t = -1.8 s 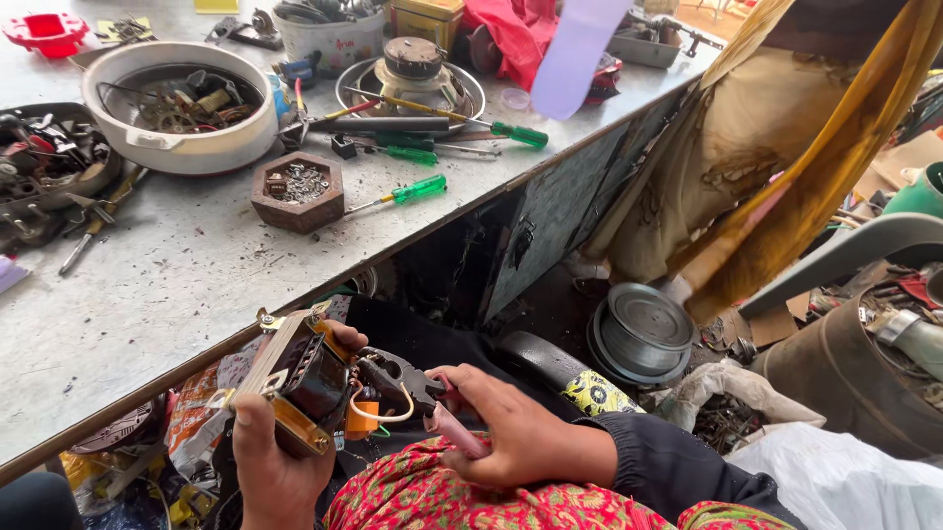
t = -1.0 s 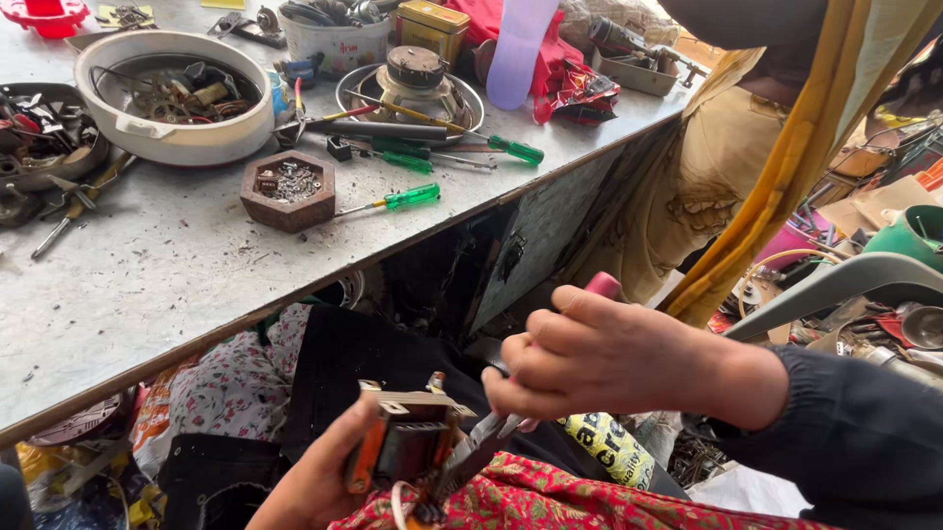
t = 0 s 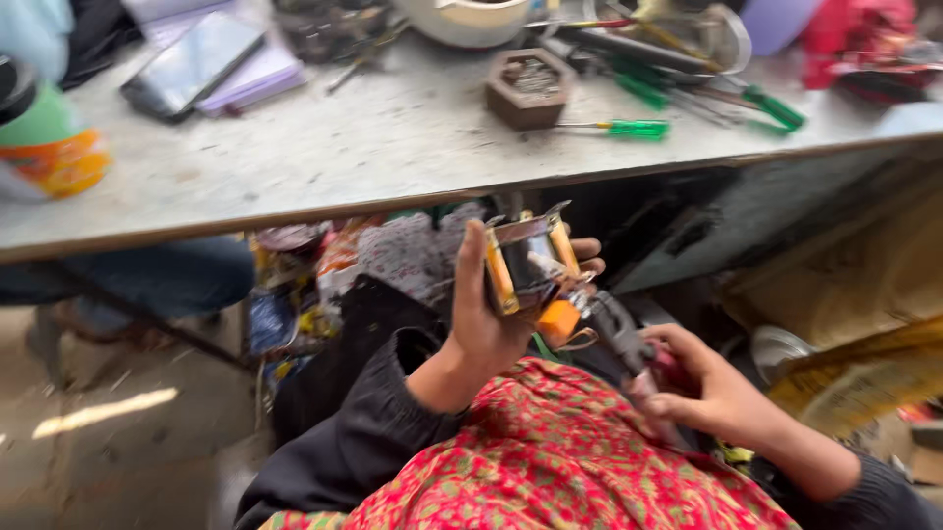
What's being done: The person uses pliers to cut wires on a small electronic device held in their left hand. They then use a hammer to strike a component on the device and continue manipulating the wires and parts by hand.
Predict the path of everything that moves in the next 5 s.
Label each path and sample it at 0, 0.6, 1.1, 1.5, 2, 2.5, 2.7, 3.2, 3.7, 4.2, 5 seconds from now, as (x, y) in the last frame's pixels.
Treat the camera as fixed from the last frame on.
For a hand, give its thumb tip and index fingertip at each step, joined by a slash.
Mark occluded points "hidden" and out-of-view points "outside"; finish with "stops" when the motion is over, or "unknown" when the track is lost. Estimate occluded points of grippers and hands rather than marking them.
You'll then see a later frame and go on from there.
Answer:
small transformer with brass brackets: (528, 261) (396, 216) (460, 235) (517, 242) (554, 255) (548, 258) (552, 255) (539, 253) (538, 253) stops
small circuit board with orange relay: (560, 315) (456, 255) (519, 273) (561, 287) (588, 311) (590, 314) (590, 312) (581, 306) (574, 310) (571, 312) (567, 313)
pliers with pink and red handles: (637, 358) (496, 138) (489, 122) stops
left hand: (462, 222)/(565, 228) (329, 208)/(419, 179) (402, 215)/(477, 194) (465, 217)/(541, 202) (515, 229)/(584, 218) (506, 227)/(583, 221) (507, 224)/(584, 220) (486, 213)/(571, 216) (480, 213)/(571, 216) (478, 209)/(563, 221) (480, 206)/(568, 224)
right hand: (649, 405)/(639, 342) (517, 169)/(522, 133) (513, 218)/(526, 201) (574, 262)/(592, 254) (607, 285)/(620, 271) (608, 296)/(616, 268) (606, 291)/(619, 274) (598, 289)/(605, 265) (597, 295)/(599, 265) stops

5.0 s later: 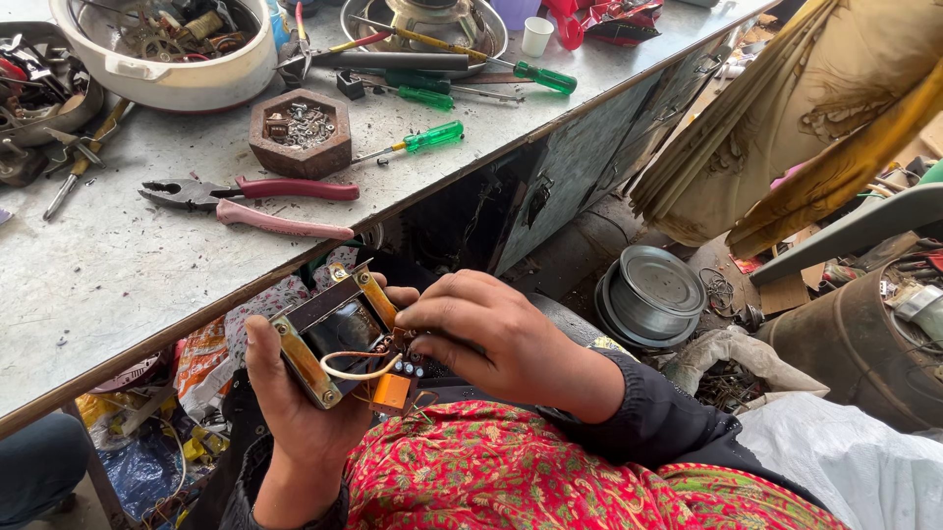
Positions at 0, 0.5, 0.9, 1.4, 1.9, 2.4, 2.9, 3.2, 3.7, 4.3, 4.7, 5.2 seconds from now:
small transformer with brass brackets: (339, 334) (341, 333) (348, 330) (352, 329) (354, 327) (365, 330) (368, 331) (367, 331) (354, 328) stops
small circuit board with orange relay: (396, 383) (397, 382) (400, 381) (403, 381) (403, 377) (410, 385) (416, 381) (413, 381) (401, 379) stops
left hand: (243, 317)/(369, 278) (246, 312)/(374, 278) (253, 311)/(378, 278) (258, 308)/(382, 278) (262, 302)/(384, 275) (275, 307)/(394, 284) (281, 302)/(399, 284) (280, 300)/(400, 283) (267, 298)/(388, 279) stops
right hand: (420, 353)/(409, 324) (417, 356)/(412, 325) (420, 356)/(415, 322) (417, 349)/(413, 328) (426, 348)/(412, 332) (431, 358)/(419, 331) (440, 351)/(436, 320) (441, 349)/(424, 324) (429, 353)/(415, 325) (421, 351)/(424, 324) (425, 358)/(413, 329) (420, 358)/(413, 324)

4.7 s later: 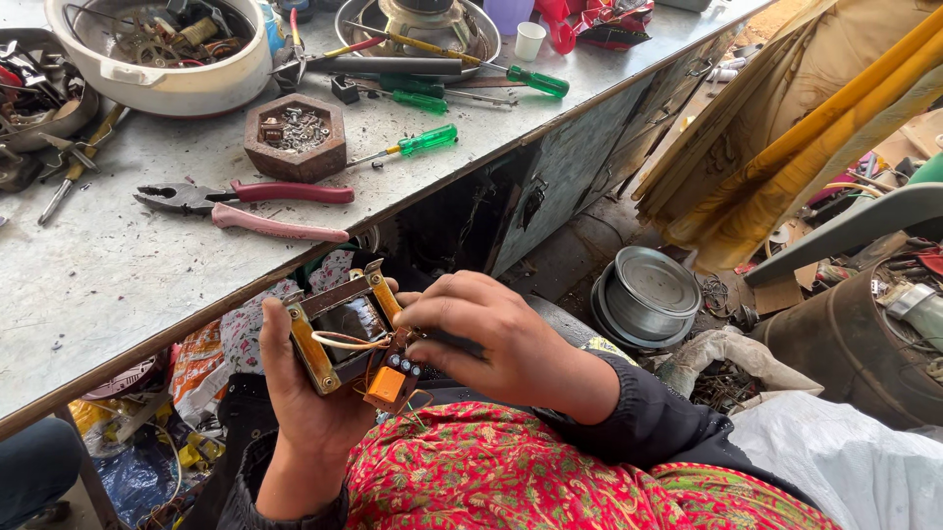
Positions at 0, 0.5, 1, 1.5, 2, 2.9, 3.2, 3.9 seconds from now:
small transformer with brass brackets: (343, 328) (345, 327) (347, 328) (351, 326) (352, 325) (320, 333) (330, 328) (304, 323)
small circuit board with orange relay: (390, 378) (391, 379) (391, 378) (397, 375) (397, 374) (388, 366) (429, 351) (466, 218)
left hand: (261, 300)/(380, 282) (261, 299)/(380, 278) (260, 299)/(380, 281) (265, 300)/(382, 280) (265, 298)/(388, 279) (209, 335)/(341, 264) (223, 329)/(351, 267) (203, 328)/(323, 265)
right hand: (418, 356)/(406, 327) (413, 356)/(405, 322) (418, 355)/(401, 334) (420, 345)/(413, 322) (422, 342)/(411, 323) (429, 324)/(413, 327) (450, 307)/(431, 314) (500, 216)/(491, 221)

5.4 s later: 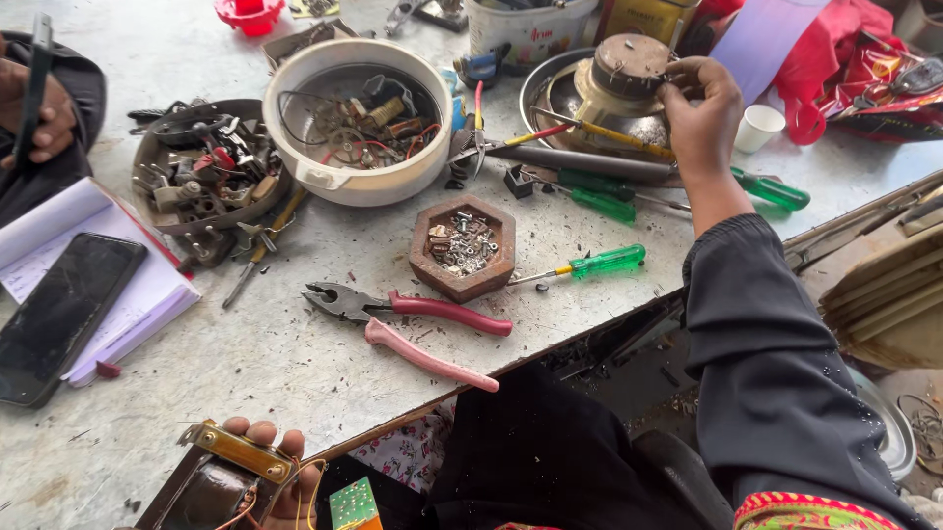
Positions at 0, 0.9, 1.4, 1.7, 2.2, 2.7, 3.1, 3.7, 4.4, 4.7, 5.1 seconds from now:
small transformer with brass brackets: (218, 483) (199, 504) outside outside outside outside (214, 398) (202, 377) stops
small circuit board with orange relay: (354, 508) (352, 523) (391, 494) (466, 447) (454, 449) (479, 418) (469, 413) (414, 412) (402, 433) (402, 437) (410, 433)
short yellow wire: hidden hidden hidden hidden hidden hidden hidden hidden hidden outside (348, 454)
curved yellow wire: (309, 486) (310, 503) (352, 504) (416, 452) (411, 468) (431, 432) (424, 414) (369, 390) (367, 370) (373, 372) (356, 414)
left hand: (196, 453)/(240, 426) outside/(225, 423) outside/(200, 497) outside outside outside/(182, 459) (167, 389)/(235, 341) (168, 321)/(141, 379) (382, 440)/(386, 430) outside (347, 344)/(294, 300)
right hand: (665, 84)/(674, 72) (532, 239)/(543, 211) outside/(373, 497) (471, 462)/(445, 443) (471, 452)/(441, 421) (495, 428)/(464, 383) (487, 428)/(460, 379) (432, 430)/(415, 382) (423, 449)/(405, 404) (423, 458)/(404, 410) (431, 455)/(411, 405)

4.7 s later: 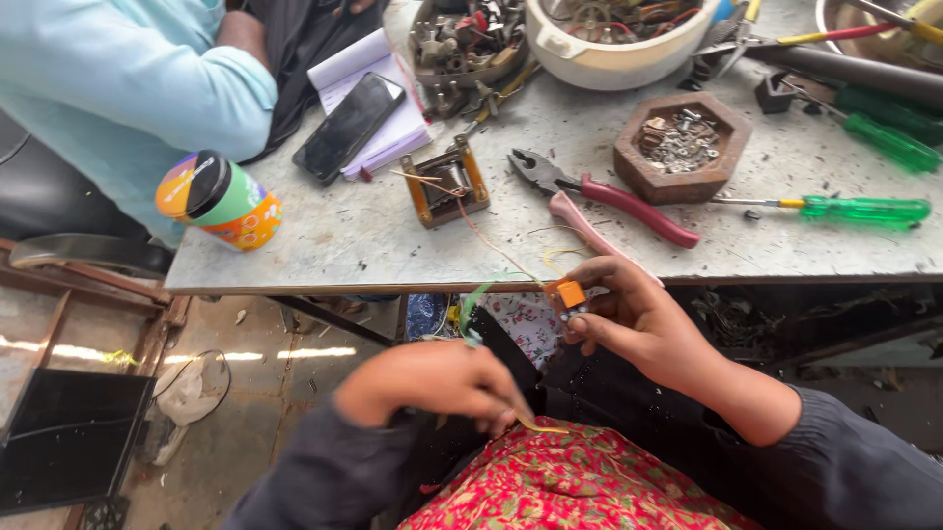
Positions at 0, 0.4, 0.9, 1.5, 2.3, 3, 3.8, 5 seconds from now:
small circuit board with orange relay: (567, 299) (575, 298) (477, 328) (473, 319) (460, 307) (450, 294) (441, 296) (483, 325)
short yellow wire: (542, 427) (524, 289) (497, 90) stops
curved yellow wire: (560, 236) (538, 262) (509, 297) (508, 337) hidden hidden hidden (618, 195)
left hand: (496, 413)/(511, 422) (559, 177)/(526, 131) (498, 336)/(482, 308) (486, 326)/(487, 306) (451, 296)/(476, 290) (439, 281)/(456, 276) (424, 294)/(446, 261) (492, 344)/(464, 281)
right hand: (580, 322)/(575, 279) (588, 323)/(584, 277) (548, 357)/(513, 306) (513, 343)/(523, 331) (514, 268)/(482, 255) (478, 282)/(516, 270) (564, 90)/(608, 29) (524, 344)/(500, 302)

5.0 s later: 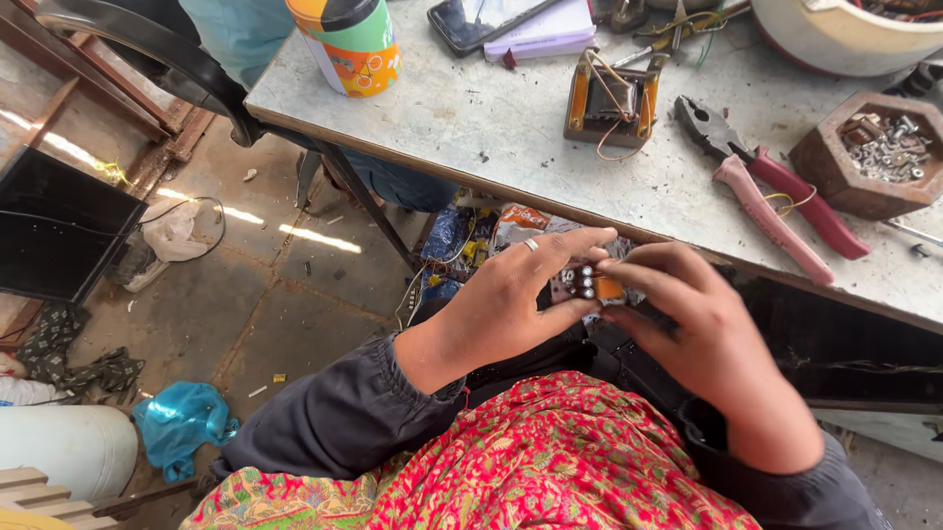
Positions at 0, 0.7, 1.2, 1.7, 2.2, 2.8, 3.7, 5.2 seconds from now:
small circuit board with orange relay: (589, 284) (585, 289) (530, 274) (528, 278) (579, 300) (585, 252) (582, 215) (655, 194)
left hand: (594, 309)/(605, 231) (578, 286)/(591, 243) (498, 282)/(511, 232) (503, 276)/(514, 241) (541, 289)/(556, 269) (571, 271)/(569, 243) (561, 225)/(554, 216) (656, 207)/(665, 177)
right hand: (616, 319)/(616, 268) (596, 318)/(591, 290) (579, 334)/(591, 290) (584, 348)/(596, 308) (621, 361)/(640, 317) (669, 275)/(692, 230) outside unknown

